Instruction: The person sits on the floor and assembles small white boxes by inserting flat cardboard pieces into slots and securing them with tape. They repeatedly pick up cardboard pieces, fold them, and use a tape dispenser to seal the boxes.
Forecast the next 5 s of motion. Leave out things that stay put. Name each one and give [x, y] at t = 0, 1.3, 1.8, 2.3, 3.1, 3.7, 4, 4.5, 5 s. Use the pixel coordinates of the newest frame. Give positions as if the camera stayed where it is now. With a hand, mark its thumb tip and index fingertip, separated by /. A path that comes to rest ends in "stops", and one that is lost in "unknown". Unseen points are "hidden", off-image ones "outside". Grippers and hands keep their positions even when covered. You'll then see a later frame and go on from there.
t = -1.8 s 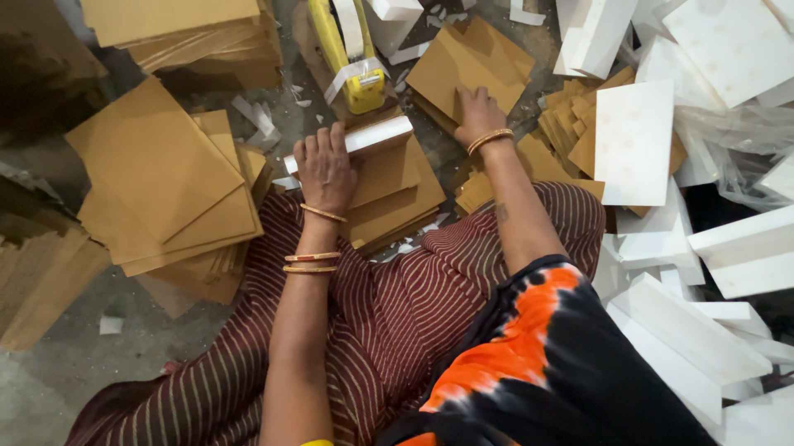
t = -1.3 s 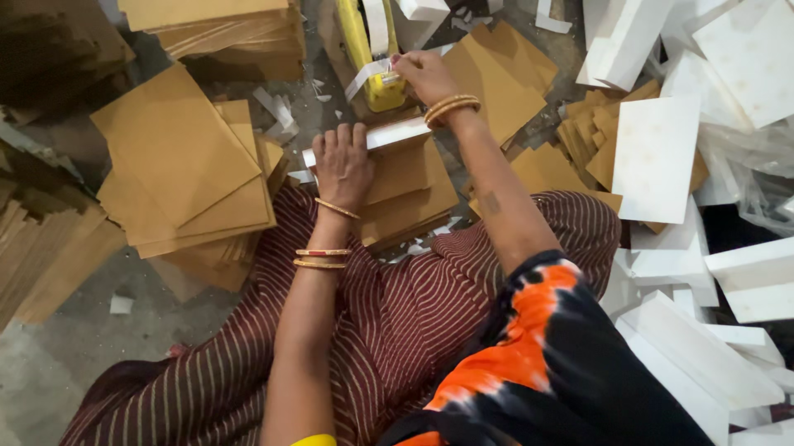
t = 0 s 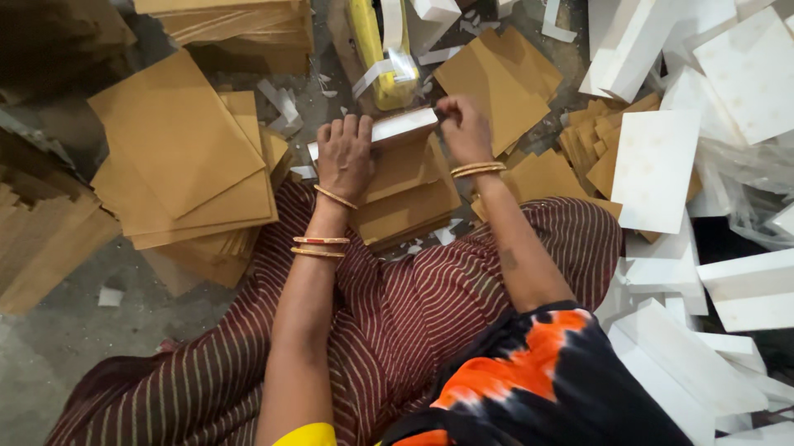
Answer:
white foam corner piece with cardboard lining: [382, 146] [390, 154] [393, 154] [406, 150] [439, 133] [439, 130] [438, 127] [430, 138] [431, 157]
left hand: [364, 149]/[367, 121] [383, 159]/[383, 135] [374, 152]/[383, 133] [345, 153]/[352, 132] [386, 133]/[387, 114] [409, 135]/[390, 115] [398, 142]/[386, 114] [390, 146]/[376, 122] [382, 163]/[375, 137]
right hand: [442, 118]/[441, 108] [438, 126]/[430, 121] [420, 156]/[423, 131] [474, 136]/[464, 114] [411, 154]/[407, 151] [403, 153]/[398, 155] [421, 133]/[429, 136] [392, 106]/[399, 104] [396, 132]/[404, 127]

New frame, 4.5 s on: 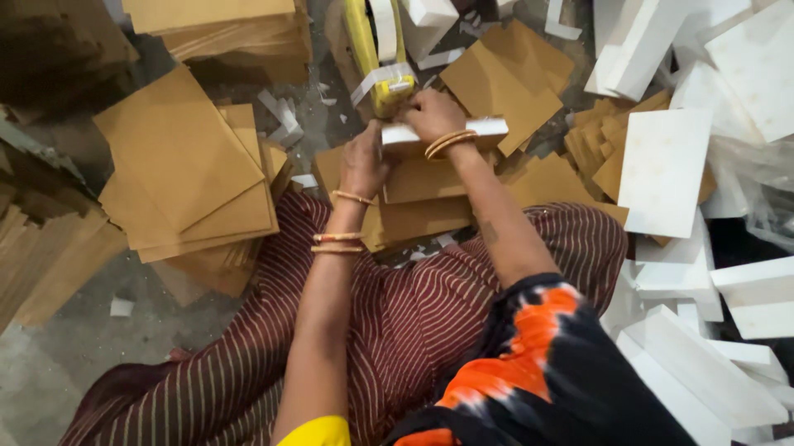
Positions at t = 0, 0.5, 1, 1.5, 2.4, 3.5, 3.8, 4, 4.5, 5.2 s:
white foam corner piece with cardboard lining: [437, 146] [438, 165] [434, 163] [428, 157] [407, 128] [378, 161] [384, 155] [385, 160] [388, 159] [385, 165]
left hand: [397, 154]/[382, 131] [388, 172]/[381, 147] [383, 180]/[378, 151] [399, 169]/[375, 125] [394, 154]/[350, 108] [372, 158]/[372, 131] [379, 153]/[377, 139] [384, 163]/[377, 139] [386, 162]/[381, 139] [390, 156]/[388, 143]
right hand: [398, 115]/[405, 112] [402, 140]/[410, 135] [410, 122]/[416, 108] [429, 164]/[412, 134] [438, 146]/[461, 123] [392, 61]/[390, 71] [416, 135]/[416, 139] [415, 157]/[413, 160] [430, 146]/[436, 133] [412, 134]/[405, 134]

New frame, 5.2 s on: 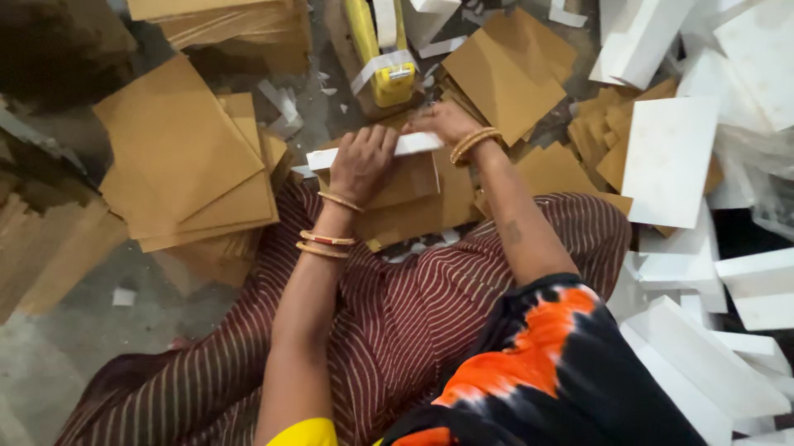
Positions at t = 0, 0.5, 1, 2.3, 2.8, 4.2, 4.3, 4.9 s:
white foam corner piece with cardboard lining: [387, 161] [397, 178] [427, 145] [450, 125] [448, 122] [435, 163] [433, 154] [432, 152]
left hand: [391, 152]/[390, 138] [402, 170]/[403, 155] [369, 151]/[375, 135] [402, 136]/[392, 109] [397, 144]/[382, 117] [390, 165]/[380, 143] [403, 174]/[380, 130] [404, 167]/[377, 125]
right hand: [414, 129]/[407, 129] [426, 155]/[424, 136] [473, 94]/[458, 70] [412, 149]/[411, 146] [390, 93]/[403, 103] [439, 166]/[426, 136] [438, 161]/[425, 132] [442, 161]/[431, 128]

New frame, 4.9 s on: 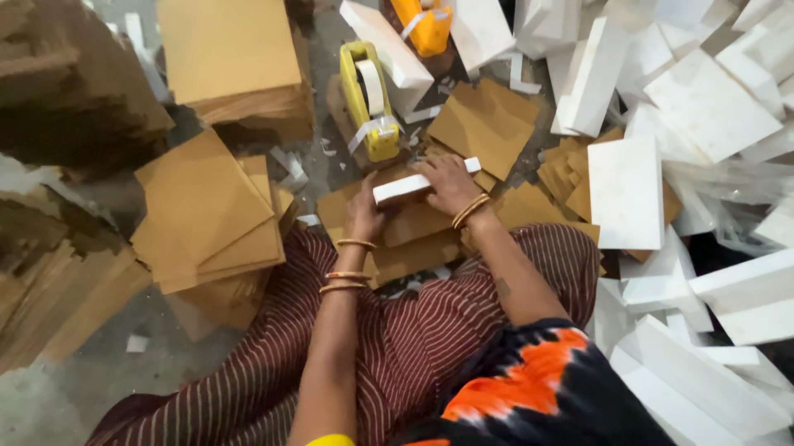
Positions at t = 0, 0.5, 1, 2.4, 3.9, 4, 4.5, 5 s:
white foam corner piece with cardboard lining: [422, 191] [454, 135] hidden hidden hidden hidden hidden hidden
white foam corner piece: [625, 193] [625, 193] [625, 193] [599, 189] [390, 205] stops
left hand: [398, 205]/[373, 172] [363, 227]/[349, 207] [377, 232]/[362, 202] [385, 228]/[377, 189] [375, 201]/[375, 191] [371, 198]/[371, 185] [381, 199]/[374, 168] [378, 201]/[372, 180]
right hand: [431, 198]/[418, 170] [476, 158]/[481, 158] [377, 255]/[366, 217] [617, 202]/[633, 193] [392, 251]/[381, 222] [397, 242]/[377, 218] [411, 202]/[416, 156] [460, 153]/[461, 131]

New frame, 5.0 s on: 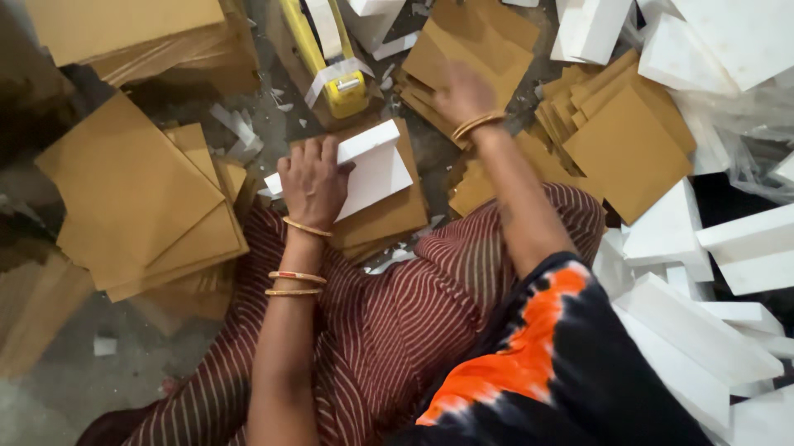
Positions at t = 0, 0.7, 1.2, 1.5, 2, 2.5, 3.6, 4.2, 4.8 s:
white foam corner piece: [356, 170] [353, 149] [354, 164] [350, 161] [333, 172] [315, 152] [319, 157] [315, 152] [302, 149]
brown cardboard sheet: [469, 52] [466, 55] [468, 46] [447, 61] [415, 45] [360, 180] [357, 178] [351, 174] [346, 171]
left hand: [343, 166]/[332, 141] [352, 159]/[330, 140] [351, 163]/[330, 133] [348, 163]/[329, 139] [335, 162]/[324, 143] [329, 154]/[326, 128] [323, 168]/[318, 146] [314, 159]/[310, 142] [321, 161]/[308, 138]
right hand: [440, 92]/[440, 61] [477, 76]/[512, 22] [501, 68]/[499, 53] [462, 105]/[451, 85] [444, 87]/[432, 55] [388, 204]/[359, 183] [388, 145]/[389, 76] [381, 151]/[373, 113] [330, 54]/[333, 65]

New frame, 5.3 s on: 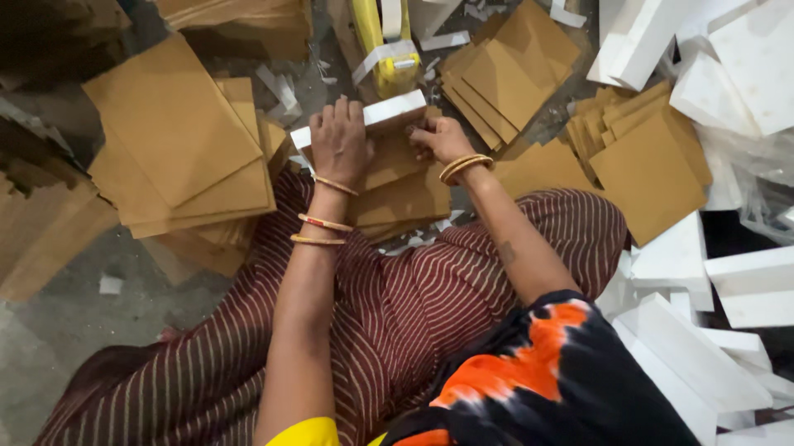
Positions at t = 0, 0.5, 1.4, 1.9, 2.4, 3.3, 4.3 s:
white foam corner piece: [372, 119] [375, 121] [385, 142] [391, 149] [417, 111] [442, 99] [442, 107]
brown cardboard sheet: [391, 154] [394, 153] [397, 171] [401, 179] [420, 149] [451, 131] [430, 144]
left hand: [369, 136]/[358, 109] [376, 137]/[362, 114] [376, 154]/[377, 126] [390, 157]/[386, 135] [360, 134]/[365, 113] [391, 123]/[389, 96] [383, 130]/[377, 100]
right hand: [410, 131]/[410, 135] [429, 128]/[433, 119] [422, 119]/[421, 109] [423, 127]/[427, 104] [462, 84]/[449, 63] [405, 133]/[402, 135] [398, 84]/[408, 89]

